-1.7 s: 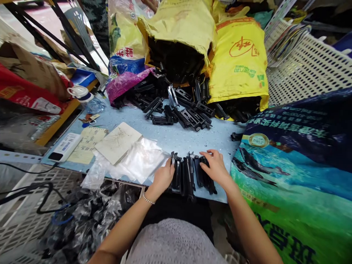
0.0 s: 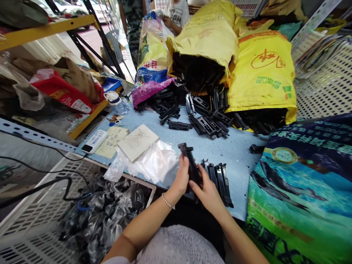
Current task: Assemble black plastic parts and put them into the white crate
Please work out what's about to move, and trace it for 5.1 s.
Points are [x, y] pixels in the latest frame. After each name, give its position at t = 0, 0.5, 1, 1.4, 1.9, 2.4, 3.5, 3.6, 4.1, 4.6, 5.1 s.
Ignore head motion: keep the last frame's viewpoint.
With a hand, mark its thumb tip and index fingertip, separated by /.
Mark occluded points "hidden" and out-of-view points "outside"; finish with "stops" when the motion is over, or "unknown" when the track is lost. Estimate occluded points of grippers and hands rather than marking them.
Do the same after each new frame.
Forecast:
black plastic part assembly: [182, 182] [182, 182] [182, 182] [182, 182] [182, 182] [182, 182] [182, 176] [182, 175] [196, 169] [186, 167] [194, 169]
black plastic part assembly: [191, 166] [191, 160] [183, 153] [190, 161] [193, 161] [203, 161] hidden hidden hidden hidden hidden
clear plastic bag: hidden [164, 159] [152, 156] [165, 160] [172, 174] [182, 162] hidden hidden hidden hidden hidden
clear plastic bag: hidden hidden hidden hidden hidden hidden hidden [165, 164] [165, 164] [171, 159] [173, 168]
left hand: [184, 157]/[191, 156] [162, 169]/[163, 163] [146, 143]/[147, 146] [161, 152]/[160, 151] [169, 165]/[164, 169] [168, 161]/[178, 154] [149, 189]/[152, 190] [157, 173]/[158, 169] [177, 163]/[174, 159] [173, 164]/[170, 166] [167, 162]/[169, 162]
right hand: [193, 181]/[197, 165] [195, 173]/[190, 169] [188, 166]/[184, 162] [198, 179]/[186, 171] [198, 178]/[190, 169] [208, 176]/[202, 169] [182, 181]/[188, 166] [185, 180]/[189, 166] [195, 173]/[193, 164] [187, 173]/[183, 168] [194, 174]/[192, 174]

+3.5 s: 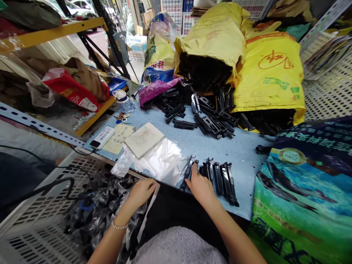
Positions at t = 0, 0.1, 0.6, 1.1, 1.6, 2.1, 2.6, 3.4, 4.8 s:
black plastic part assembly: [188, 173] [188, 172] [202, 166] [193, 163] [201, 166] [201, 169] [212, 171] [214, 171] [135, 204]
black plastic part assembly: [209, 173] [209, 173] hidden hidden hidden hidden hidden hidden [204, 182]
clear plastic bag: hidden [171, 161] [171, 161] [177, 156] [179, 165] [192, 190] [189, 171] [186, 170] [135, 201]
left hand: [155, 185]/[157, 186] [164, 170]/[164, 166] [183, 161]/[179, 157] [180, 161]/[176, 163] [174, 159]/[176, 158] [188, 168]/[182, 174] [182, 162]/[189, 163] [174, 160]/[185, 157] [133, 222]/[136, 221]
right hand: [187, 178]/[193, 164] [191, 178]/[195, 163] [201, 170]/[200, 161] [194, 169]/[190, 165] [201, 170]/[199, 171] [201, 175]/[199, 172] [210, 174]/[208, 171] [213, 173]/[208, 172] [210, 190]/[212, 189]

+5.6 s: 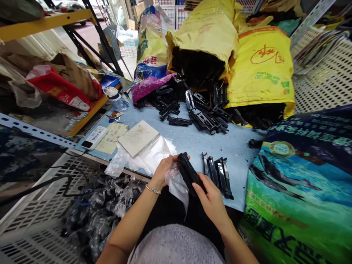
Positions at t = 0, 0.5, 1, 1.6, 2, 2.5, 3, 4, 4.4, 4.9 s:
black plastic part assembly: [190, 175] [189, 160] [192, 172] [192, 182] [190, 182] [189, 183] [188, 185] [186, 169] [180, 175] [180, 175]
clear plastic bag: [178, 185] hidden hidden hidden hidden hidden hidden hidden [176, 201] [175, 202]
left hand: [174, 156]/[183, 156] [187, 166]/[184, 151] [191, 185]/[190, 158] [189, 194]/[194, 168] [185, 194]/[192, 169] [184, 194]/[192, 168] [184, 196]/[191, 170] [186, 178]/[183, 157] [184, 176]/[180, 158] [185, 173]/[182, 158]
right hand: [195, 184]/[194, 174] [193, 175]/[192, 165] [203, 166]/[203, 178] [205, 177]/[206, 196] [203, 183]/[202, 192] [200, 184]/[201, 190] [197, 187]/[198, 195] [196, 162]/[191, 174] [190, 165]/[190, 168] [190, 168]/[191, 164]

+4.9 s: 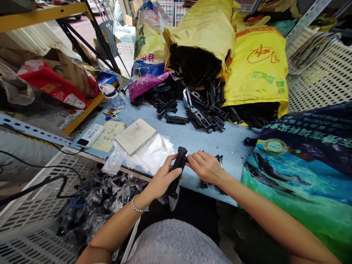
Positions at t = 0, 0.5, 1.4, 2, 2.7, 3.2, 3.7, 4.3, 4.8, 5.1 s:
black plastic part assembly: [177, 172] [191, 154] [209, 159] [199, 172] [136, 203] hidden hidden hidden hidden hidden
black plastic part assembly: [206, 160] [206, 160] [206, 160] [206, 160] [205, 166] [184, 163] [163, 143] [155, 137] [162, 140] [157, 154]
clear plastic bag: [172, 198] [178, 184] [186, 165] [188, 157] [135, 202] hidden hidden hidden hidden hidden
clear plastic bag: hidden hidden hidden hidden hidden [161, 151] [155, 155] [153, 157] [157, 152] [160, 150]
left hand: [181, 170]/[179, 156] [180, 150]/[179, 142] [175, 159]/[180, 160] [180, 169]/[192, 163] [134, 205]/[143, 199] [157, 169]/[158, 169] [157, 150]/[151, 150] [151, 151]/[152, 151] [149, 152]/[156, 143] [152, 156]/[157, 140]
right hand: [187, 165]/[187, 161] [187, 162]/[186, 154] [207, 163]/[198, 160] [202, 169]/[192, 177] [204, 173]/[205, 169] [191, 170]/[189, 166] [169, 154]/[166, 153] [164, 150]/[164, 152] [169, 152]/[168, 153] [169, 166]/[168, 168]

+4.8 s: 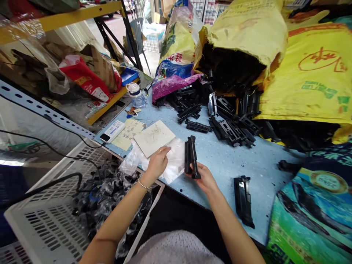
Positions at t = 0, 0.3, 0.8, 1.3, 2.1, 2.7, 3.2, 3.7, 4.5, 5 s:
black plastic part assembly: [191, 157] [185, 173] [188, 169] [146, 190] hidden hidden hidden hidden hidden hidden
black plastic part assembly: [244, 200] [244, 200] [244, 200] [244, 200] [215, 172] [197, 155] [190, 173] [192, 168] hidden hidden
black plastic part: [199, 127] [199, 127] [199, 127] [199, 127] [199, 127] [199, 127] [199, 127] [199, 127] [196, 127] [197, 169]
clear plastic bag: [174, 160] [179, 159] [181, 159] [144, 185] hidden hidden hidden hidden hidden hidden
clear plastic bag: hidden hidden hidden [177, 161] [181, 156] [179, 158] [181, 159] [184, 156] hidden hidden
left hand: [167, 158]/[175, 150] [169, 164]/[177, 148] [173, 181]/[184, 163] [151, 209]/[160, 203] [179, 159]/[177, 161] [176, 158]/[174, 160] [173, 161]/[179, 151] [178, 177]/[189, 162] unknown
right hand: [189, 164]/[187, 164] [188, 180]/[186, 180] [189, 174]/[183, 175] [215, 193]/[211, 182] [221, 177]/[217, 175] [193, 161]/[189, 162] [194, 177]/[191, 182] [190, 170]/[187, 173] [199, 131]/[200, 130] [208, 163]/[204, 164]

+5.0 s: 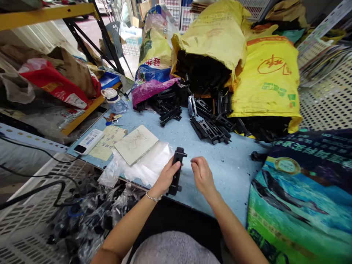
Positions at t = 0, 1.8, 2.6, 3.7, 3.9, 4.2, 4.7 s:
black plastic part: [177, 171] [223, 195] stops
black plastic part: hidden [194, 161] [214, 189] stops
black plastic part: hidden hidden [192, 164] [192, 183] [191, 186] stops
black plastic part: hidden [215, 130] [215, 130] [204, 134] [188, 160] [190, 167] hidden
left hand: [182, 162]/[184, 158] [189, 158]/[189, 154] [194, 157]/[197, 158] [193, 164]/[187, 151] [192, 155]/[194, 154] [190, 159]/[193, 162] unknown
right hand: [189, 163]/[186, 165] [193, 179]/[195, 182] [199, 161]/[198, 160] [207, 144]/[211, 138] [199, 163]/[197, 160] [200, 151]/[198, 162] [212, 142]/[211, 142]

